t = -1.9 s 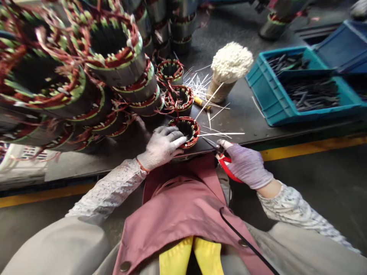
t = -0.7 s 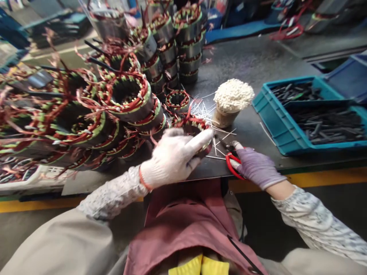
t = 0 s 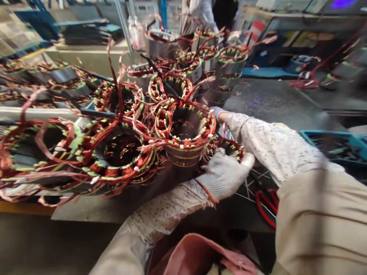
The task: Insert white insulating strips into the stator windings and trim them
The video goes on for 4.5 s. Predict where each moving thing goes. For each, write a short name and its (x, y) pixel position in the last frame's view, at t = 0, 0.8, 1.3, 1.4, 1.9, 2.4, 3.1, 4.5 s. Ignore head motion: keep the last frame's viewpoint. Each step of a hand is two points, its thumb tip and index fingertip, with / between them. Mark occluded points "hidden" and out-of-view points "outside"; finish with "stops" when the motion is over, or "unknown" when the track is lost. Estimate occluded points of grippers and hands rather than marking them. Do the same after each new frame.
copper-wound stator: (231, 154) (271, 202) (224, 207) (224, 207) (224, 208) (225, 202) (229, 202) (228, 198)
white insulating strip: hidden hidden hidden hidden hidden (268, 241) (235, 232) hidden
left hand: (236, 168)/(246, 154) (207, 215)/(215, 208) (231, 240)/(224, 224) (231, 238)/(226, 226) (222, 229)/(228, 212) (232, 230)/(232, 220) (232, 228)/(236, 204) (230, 227)/(238, 204)
right hand: (195, 118)/(205, 120) (285, 199)/(302, 191) (253, 197)/(251, 180) (285, 188)/(279, 176) (309, 159)/(298, 155) outside outside unknown

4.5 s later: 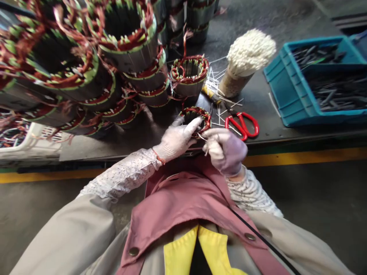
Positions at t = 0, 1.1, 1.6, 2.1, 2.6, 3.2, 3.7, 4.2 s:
copper-wound stator: (194, 122) (196, 125) (199, 128) (205, 122) (208, 121) (207, 119) (206, 120) (203, 121)
white insulating strip: hidden hidden hidden (242, 131) (212, 147) (210, 135) (209, 147) (253, 122)
left hand: (193, 140)/(199, 121) (177, 129)/(193, 135) (185, 138)/(198, 142) (200, 132)/(207, 131) (203, 134)/(210, 125) (206, 131)/(209, 133) (205, 131)/(210, 129) (188, 129)/(200, 127)

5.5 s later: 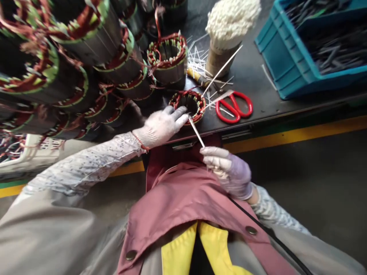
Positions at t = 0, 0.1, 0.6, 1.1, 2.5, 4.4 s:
copper-wound stator: (188, 108) (190, 108) (192, 107) (191, 107) (191, 106) (184, 101)
white insulating strip: (197, 132) (193, 141) (196, 137) (198, 138) (198, 135) (188, 127)
left hand: (176, 123)/(188, 119) (177, 120)/(187, 118) (188, 125)/(194, 116) (187, 125)/(194, 115) (187, 124)/(199, 112) (182, 117)/(187, 102)
right hand: (209, 159)/(201, 158) (206, 173)/(197, 169) (208, 164)/(201, 160) (209, 164)/(204, 159) (211, 156)/(204, 152) (186, 121)/(183, 129)

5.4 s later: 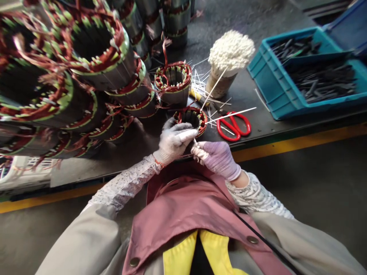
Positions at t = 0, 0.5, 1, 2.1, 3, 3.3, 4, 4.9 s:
red-handled scissors: (231, 125) (231, 125) (231, 125) (236, 144) (224, 153) (225, 152) (230, 140) (251, 115)
copper-wound stator: (192, 122) (191, 121) (191, 124) (183, 132) (184, 132) (184, 131) (185, 124) (174, 28)
white insulating strip: (196, 142) hidden hidden (207, 160) hidden hidden hidden hidden
left hand: (194, 136)/(197, 135) (193, 137)/(197, 136) (193, 141)/(197, 137) (176, 147)/(185, 138) (175, 147)/(183, 138) (174, 145)/(182, 137) (173, 143)/(183, 135) (207, 43)/outside
right hand: (191, 149)/(190, 152) (190, 140)/(195, 138) (207, 139)/(198, 141) (230, 145)/(231, 130) (220, 149)/(217, 134) (219, 146)/(216, 134) (225, 132)/(221, 122) (251, 53)/(242, 62)

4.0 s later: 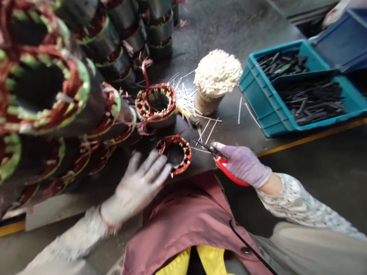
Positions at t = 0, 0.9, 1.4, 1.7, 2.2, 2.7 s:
red-handled scissors: (222, 163) (242, 134) stops
copper-wound stator: (174, 155) (147, 64) (144, 85) stops
cup of white insulating strips: (216, 81) (216, 81) (218, 72) (232, 81) (253, 65) (253, 65)
yellow-handled screwdriver: (188, 115) (188, 115) (188, 115) (188, 115) (212, 126) (242, 139)
pile of white strip offcuts: (185, 97) (185, 97) (185, 97) (185, 97) (181, 87) (192, 112)
left hand: (161, 179)/(172, 170) (186, 88)/(180, 23) (221, 102)/(215, 68) (226, 94)/(221, 82) (194, 70)/(187, 53) (196, 90)/(184, 85)
right hand: (217, 156)/(213, 144) (239, 77)/(230, 84) (232, 77)/(224, 81) (240, 80)/(234, 83) (202, 109)/(198, 108) (256, 132)/(248, 131)

